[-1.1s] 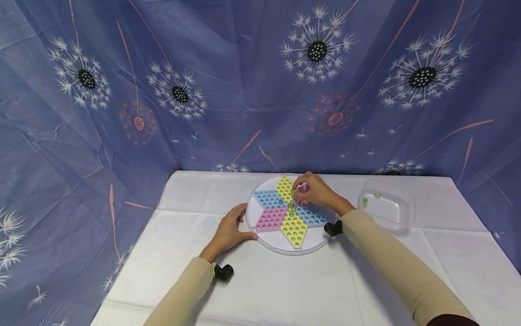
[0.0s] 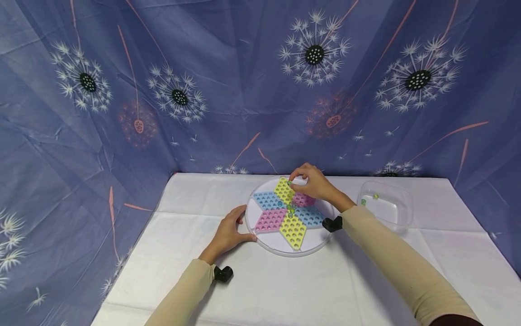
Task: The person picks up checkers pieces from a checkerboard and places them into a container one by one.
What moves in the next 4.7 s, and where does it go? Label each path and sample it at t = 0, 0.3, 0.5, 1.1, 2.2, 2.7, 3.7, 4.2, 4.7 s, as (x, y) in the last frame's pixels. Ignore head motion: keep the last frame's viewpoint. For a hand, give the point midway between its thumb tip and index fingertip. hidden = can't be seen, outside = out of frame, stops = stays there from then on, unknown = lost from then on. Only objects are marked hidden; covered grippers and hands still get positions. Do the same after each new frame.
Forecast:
green glass marble: (290, 183) (293, 183) (297, 183) (330, 183) (376, 192) (375, 195) (372, 200) (366, 195) (366, 195)
right hand: (295, 185) (297, 185) (303, 184) (335, 185) (382, 193) (382, 196) (377, 201) stops

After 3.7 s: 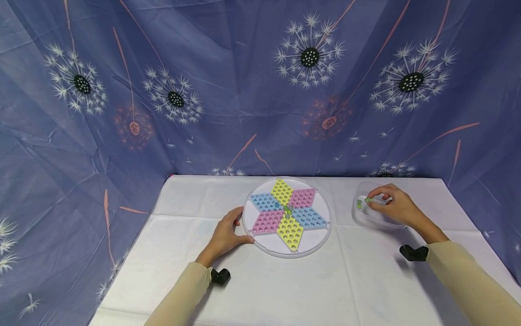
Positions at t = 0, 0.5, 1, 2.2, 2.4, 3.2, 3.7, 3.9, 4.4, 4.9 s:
right hand: (373, 202) (372, 199) (372, 199) (340, 186) (330, 186) (300, 190) (296, 193) (296, 196) (295, 204) (296, 208)

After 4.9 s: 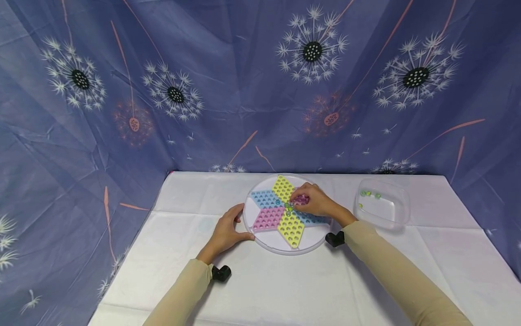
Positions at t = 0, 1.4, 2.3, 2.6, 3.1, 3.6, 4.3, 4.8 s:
clear bluish glass marble: (291, 204) (292, 202) (292, 188) (292, 188) (295, 187) (317, 186) (361, 186) (373, 189)
right hand: (297, 206) (297, 204) (297, 190) (297, 190) (302, 190) (323, 187) (368, 187) (380, 189)

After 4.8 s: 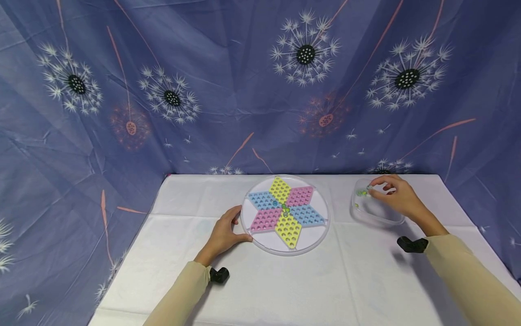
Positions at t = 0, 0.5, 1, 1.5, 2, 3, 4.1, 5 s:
clear bluish glass marble: (368, 188) (365, 189) (360, 192) (358, 196) (356, 200) stops

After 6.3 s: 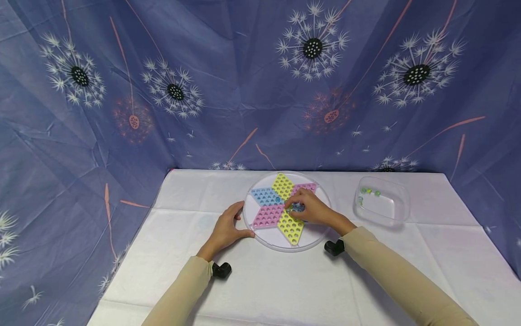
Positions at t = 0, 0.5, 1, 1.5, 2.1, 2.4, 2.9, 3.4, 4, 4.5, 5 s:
clear glass marble: (287, 210) (288, 210) (286, 202) (286, 198) (292, 196) (309, 193) (345, 189) (371, 190) (378, 191) (370, 193) (367, 192)
right hand: (292, 213) (292, 212) (291, 204) (290, 200) (297, 198) (314, 195) (349, 191) (377, 191) (385, 192) (376, 193) (372, 192)

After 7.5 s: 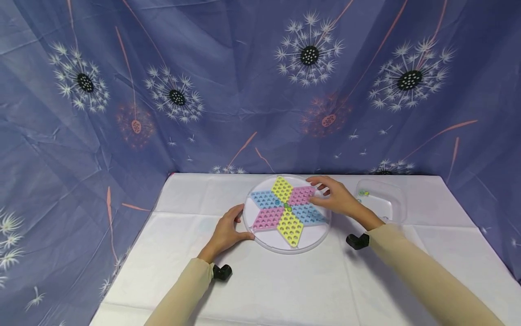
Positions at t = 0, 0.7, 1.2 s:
right hand: (312, 191) (297, 204) (294, 208)

